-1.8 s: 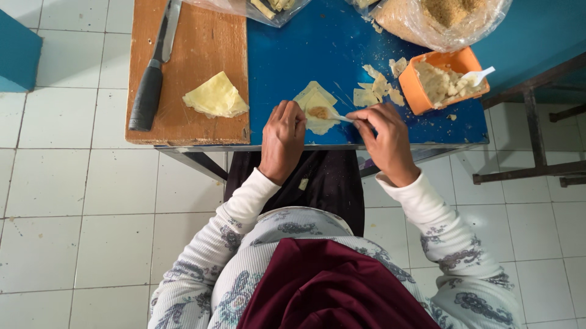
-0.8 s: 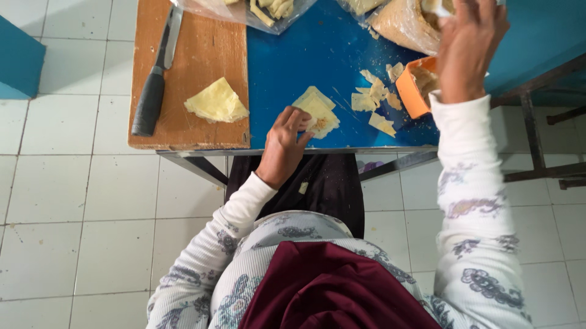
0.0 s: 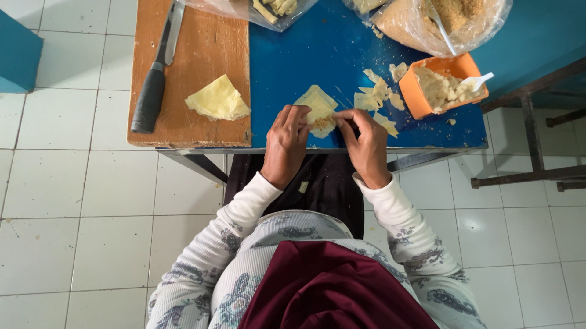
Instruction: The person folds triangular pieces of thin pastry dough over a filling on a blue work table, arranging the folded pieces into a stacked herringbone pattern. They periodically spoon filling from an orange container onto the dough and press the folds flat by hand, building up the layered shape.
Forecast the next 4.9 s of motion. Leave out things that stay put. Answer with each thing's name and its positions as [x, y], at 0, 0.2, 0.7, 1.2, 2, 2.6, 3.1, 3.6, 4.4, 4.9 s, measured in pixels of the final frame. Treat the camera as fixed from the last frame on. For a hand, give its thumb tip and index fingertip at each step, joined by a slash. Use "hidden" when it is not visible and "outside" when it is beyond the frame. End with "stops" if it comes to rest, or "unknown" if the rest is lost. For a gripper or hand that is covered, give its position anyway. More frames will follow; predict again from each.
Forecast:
white plastic spoon with brown crumbs: [443, 33] [443, 33] [443, 33] [443, 33] [443, 33] [443, 33] [443, 33] [451, 27] [463, 18] [452, 28]
thin pale pastry wrapper: [318, 112] [318, 112] [318, 109] [319, 110] [321, 109] [316, 96] [323, 85] hidden hidden hidden
left hand: [309, 126]/[307, 110] [313, 127]/[309, 110] [318, 129]/[314, 118] [315, 121]/[313, 115] [313, 108]/[309, 109] [318, 136]/[317, 112] [325, 142]/[325, 116] [324, 141]/[327, 117] [322, 142]/[325, 119] [320, 142]/[324, 120]
right hand: [340, 120]/[338, 116] [337, 126]/[333, 116] [333, 119]/[333, 115] [325, 122]/[325, 115] [329, 118]/[325, 112] [344, 99]/[317, 74] [321, 82]/[317, 50] unknown

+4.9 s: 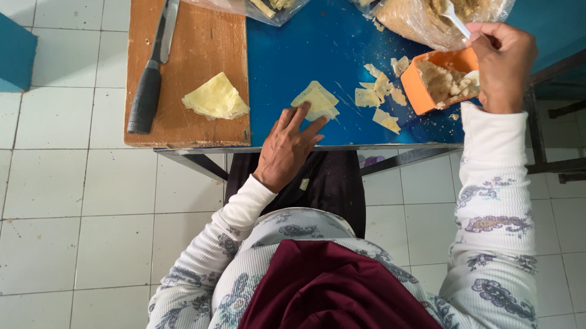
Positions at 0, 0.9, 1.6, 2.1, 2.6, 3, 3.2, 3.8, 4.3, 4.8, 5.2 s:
white plastic spoon with brown crumbs: [455, 20] [337, 111] [335, 111] [392, 74] [442, 24] stops
left hand: [320, 139]/[325, 117] [295, 109]/[292, 110] [298, 107]/[295, 108] [303, 106]/[299, 106] [312, 122]/[305, 107] [313, 124]/[308, 105] [313, 124]/[308, 105] [314, 126]/[310, 106] [317, 129]/[314, 105] [318, 129]/[314, 104] [312, 102]/[309, 103]
right hand: [473, 38]/[472, 24] [361, 120]/[356, 113] [364, 119]/[358, 114] [421, 91]/[415, 85] [386, 88]/[377, 81] [345, 119]/[342, 107] [341, 117]/[343, 107] [334, 122]/[333, 107] [335, 115]/[334, 109] [335, 115]/[333, 112] [330, 101]/[334, 100]

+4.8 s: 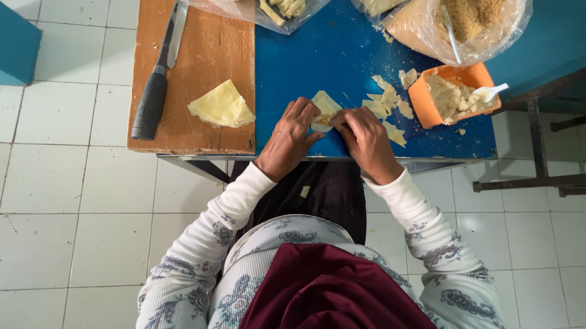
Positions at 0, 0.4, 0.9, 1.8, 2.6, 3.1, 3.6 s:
thin pale pastry wrapper: [325, 112] [324, 108] [327, 109] [323, 109] [321, 94] [325, 84] hidden
left hand: [322, 138]/[319, 112] [317, 110]/[314, 111] [320, 116]/[319, 111] [317, 108]/[315, 106] [312, 130]/[320, 111] [310, 134]/[324, 113] [323, 116]/[329, 106]
right hand: [340, 124]/[338, 121] [335, 109]/[339, 108] [337, 117]/[332, 109] [325, 115]/[330, 109] [342, 93]/[319, 71] [327, 86]/[324, 58] outside

